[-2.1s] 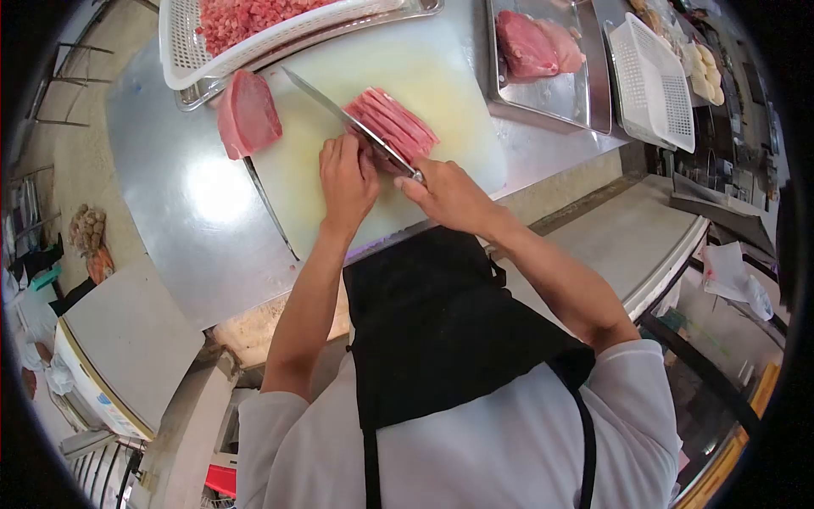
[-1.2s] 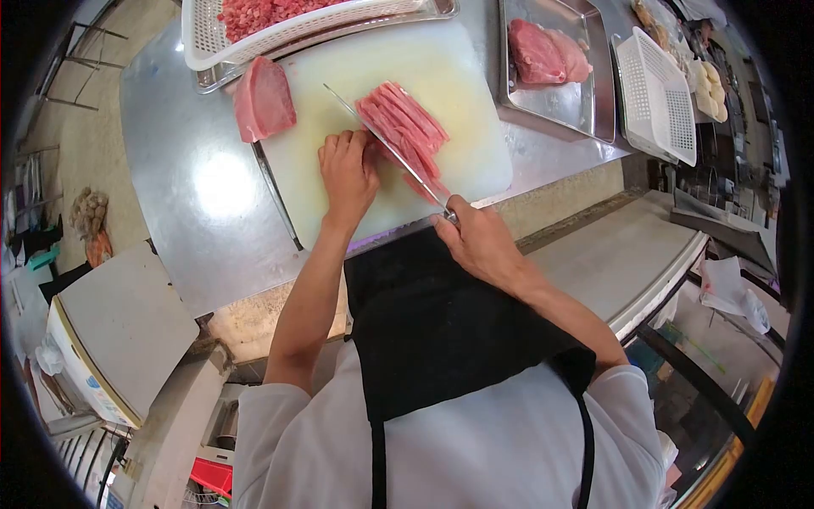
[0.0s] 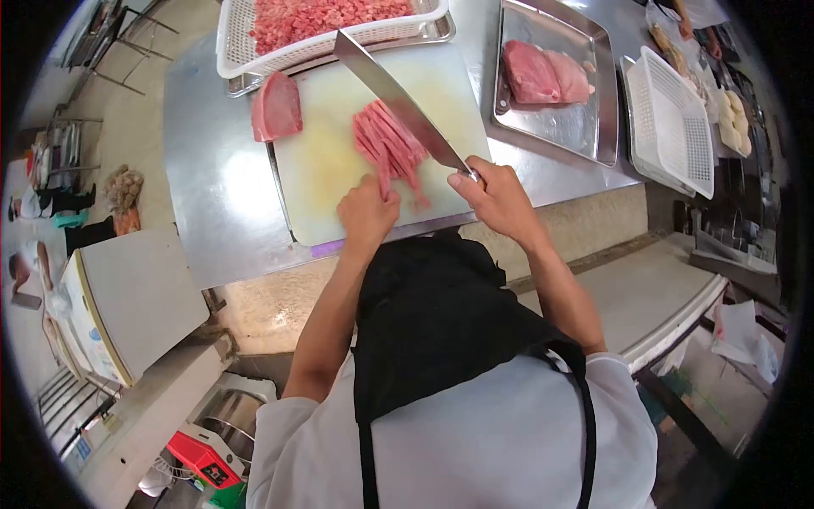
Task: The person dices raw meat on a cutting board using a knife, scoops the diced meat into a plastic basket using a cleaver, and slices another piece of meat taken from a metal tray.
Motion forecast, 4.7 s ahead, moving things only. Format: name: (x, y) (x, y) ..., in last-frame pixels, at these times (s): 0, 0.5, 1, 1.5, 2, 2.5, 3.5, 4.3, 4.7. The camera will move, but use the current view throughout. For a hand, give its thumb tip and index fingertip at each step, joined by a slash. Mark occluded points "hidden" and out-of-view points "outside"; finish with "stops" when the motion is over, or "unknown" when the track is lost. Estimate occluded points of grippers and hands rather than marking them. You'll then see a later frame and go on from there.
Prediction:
large steel kitchen knife: (407, 111) (435, 94) (462, 113) (399, 142) (460, 127) (455, 126) (441, 140) (411, 120) (410, 123)
bunch of raw meat strips: (388, 144) (394, 140) (397, 142) (378, 122) (391, 142) (378, 146) (384, 143) (398, 140) (400, 142)
left hand: (388, 191)/(372, 193) (400, 184)/(383, 188) (389, 202)/(380, 211) (389, 134)/(355, 99) (394, 162)/(384, 114) (412, 213)/(411, 207) (378, 152)/(364, 124) (392, 139)/(389, 124) (395, 141)/(391, 126)
right hand: (451, 177)/(470, 187) (476, 164)/(487, 180) (494, 165)/(503, 170) (377, 210)/(392, 204) (472, 186)/(473, 185) (473, 187)/(472, 180) (477, 203)/(479, 214) (444, 176)/(454, 184) (438, 183)/(447, 189)

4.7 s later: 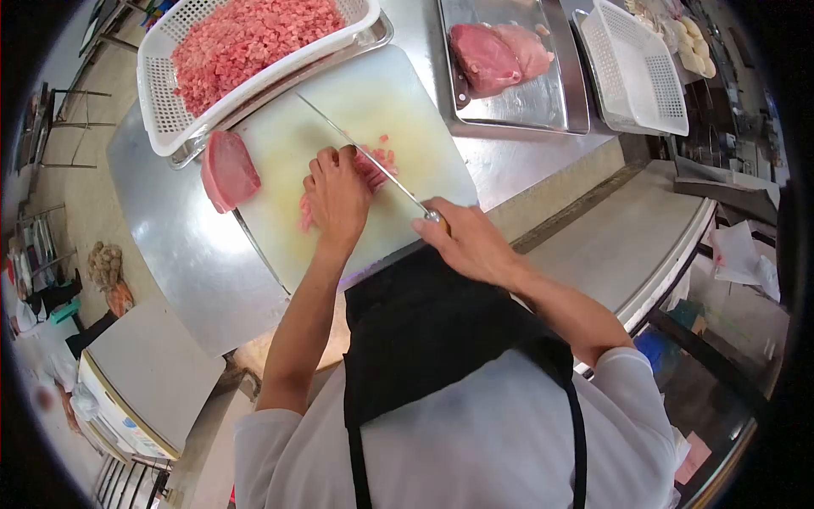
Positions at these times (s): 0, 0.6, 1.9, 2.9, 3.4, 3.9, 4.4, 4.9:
large steel kitchen knife: (371, 160) (363, 152) (342, 153) (356, 157) (374, 154) (384, 164) (367, 160) (358, 166)
bunch of raw meat strips: (365, 172) (370, 180) (361, 178) (359, 184) (359, 193) (358, 187) stops
left hand: (359, 172)/(351, 158) (356, 171)/(351, 158) (341, 172)/(336, 160) (335, 168)/(333, 161) (359, 192)/(343, 159) (353, 182)/(340, 156) (360, 176)/(349, 161) (354, 180)/(344, 165)
right hand: (418, 222)/(428, 218) (386, 210)/(396, 208) (387, 195)/(400, 192) (404, 201)/(418, 200) (408, 205)/(424, 208) (419, 233)/(428, 238) (395, 215)/(404, 214) (386, 229)/(396, 224)

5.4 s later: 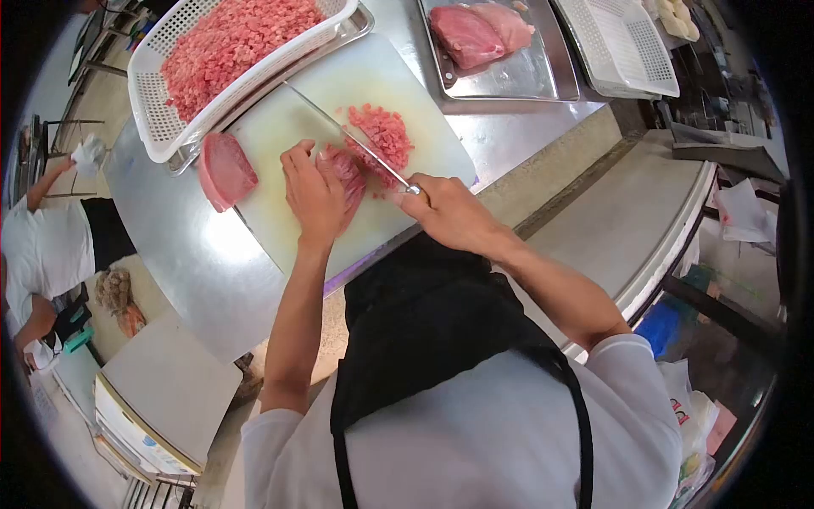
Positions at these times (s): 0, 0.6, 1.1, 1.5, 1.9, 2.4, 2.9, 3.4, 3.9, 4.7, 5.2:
large steel kitchen knife: (356, 143) (338, 151) (336, 152) (322, 149) (307, 158) (346, 147) (334, 146) (340, 158) (340, 159) (329, 169) (336, 160)
bunch of raw meat strips: (345, 176) (349, 177) (345, 176) (341, 178) (343, 183) (341, 186) (350, 183) (351, 188) (337, 193) stops
left hand: (323, 154)/(317, 146) (322, 162)/(316, 151) (320, 169)/(313, 159) (314, 173)/(307, 163) (319, 176)/(312, 167) (340, 188)/(334, 187) (339, 173)/(334, 164) (341, 173)/(331, 161) (309, 173)/(305, 161) (312, 179)/(310, 170) (352, 208)/(314, 169)
right hand: (397, 198)/(414, 199) (390, 188)/(404, 184) (400, 187)/(417, 185) (384, 183)/(401, 178) (359, 186)/(373, 175) (394, 201)/(402, 197) (373, 192)/(380, 185) (376, 217)/(393, 225) (379, 214)/(395, 219) (388, 209)/(415, 214) (386, 195)/(398, 200)

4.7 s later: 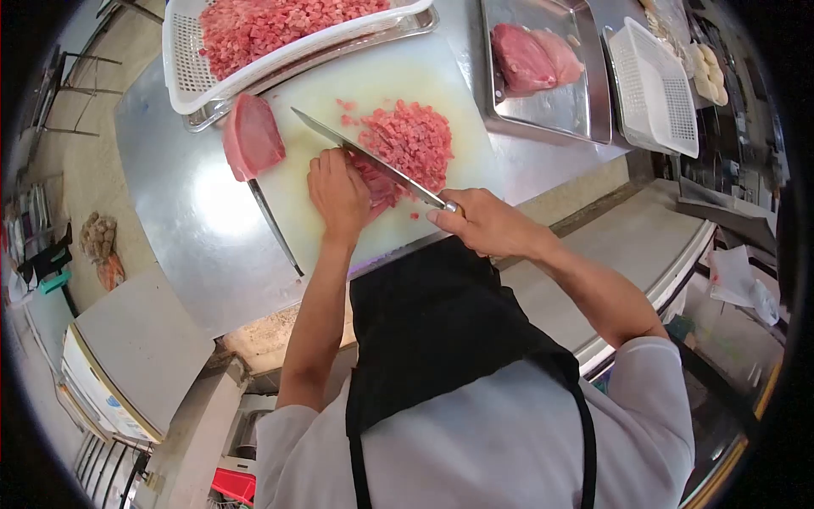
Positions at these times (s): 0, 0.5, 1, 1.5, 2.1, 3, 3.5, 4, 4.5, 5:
large steel kitchen knife: (375, 162) (380, 153) (411, 174) (386, 158) (368, 144) (364, 145) (359, 147) (371, 165) (390, 147) (391, 168)
left hand: (346, 166)/(346, 156) (381, 204)/(353, 157) (365, 172)/(353, 147) (365, 165)/(359, 154) (365, 161)/(357, 147) (357, 166)/(357, 157) (357, 165)/(357, 158) (350, 171)/(349, 159) (387, 191)/(364, 150) (360, 153)/(353, 151)
right hand: (430, 216)/(451, 225) (426, 200)/(431, 206) (466, 250)/(465, 246) (430, 219)/(438, 226) (393, 210)/(397, 211) (403, 200)/(414, 205) (398, 201)/(408, 204) (418, 216)/(430, 218) (431, 203)/(443, 213) (436, 234)/(437, 219)

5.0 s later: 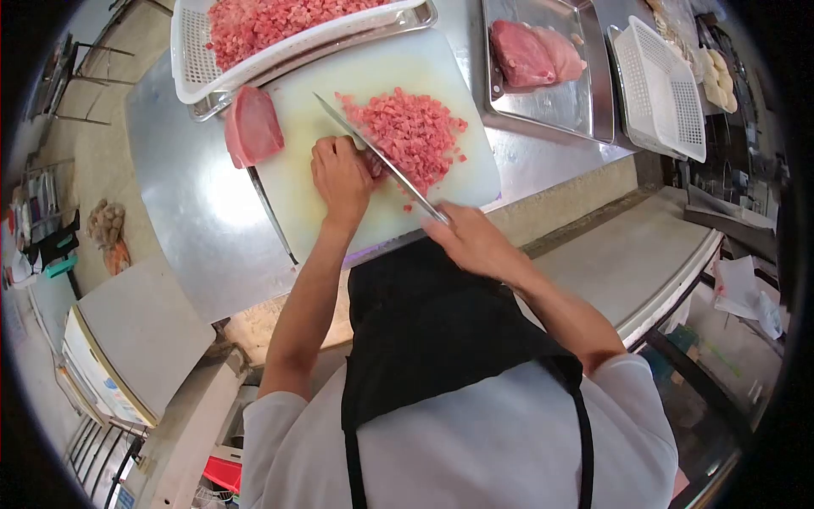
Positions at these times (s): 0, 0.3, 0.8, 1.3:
large steel kitchen knife: (382, 158) (374, 147) (368, 147) (340, 139)
left hand: (354, 144)/(348, 141) (355, 153)/(350, 146) (339, 157)/(335, 154) (341, 153)/(338, 149)
right hand: (424, 223)/(428, 210) (414, 209)/(428, 216) (413, 215)/(427, 223) (378, 192)/(392, 191)

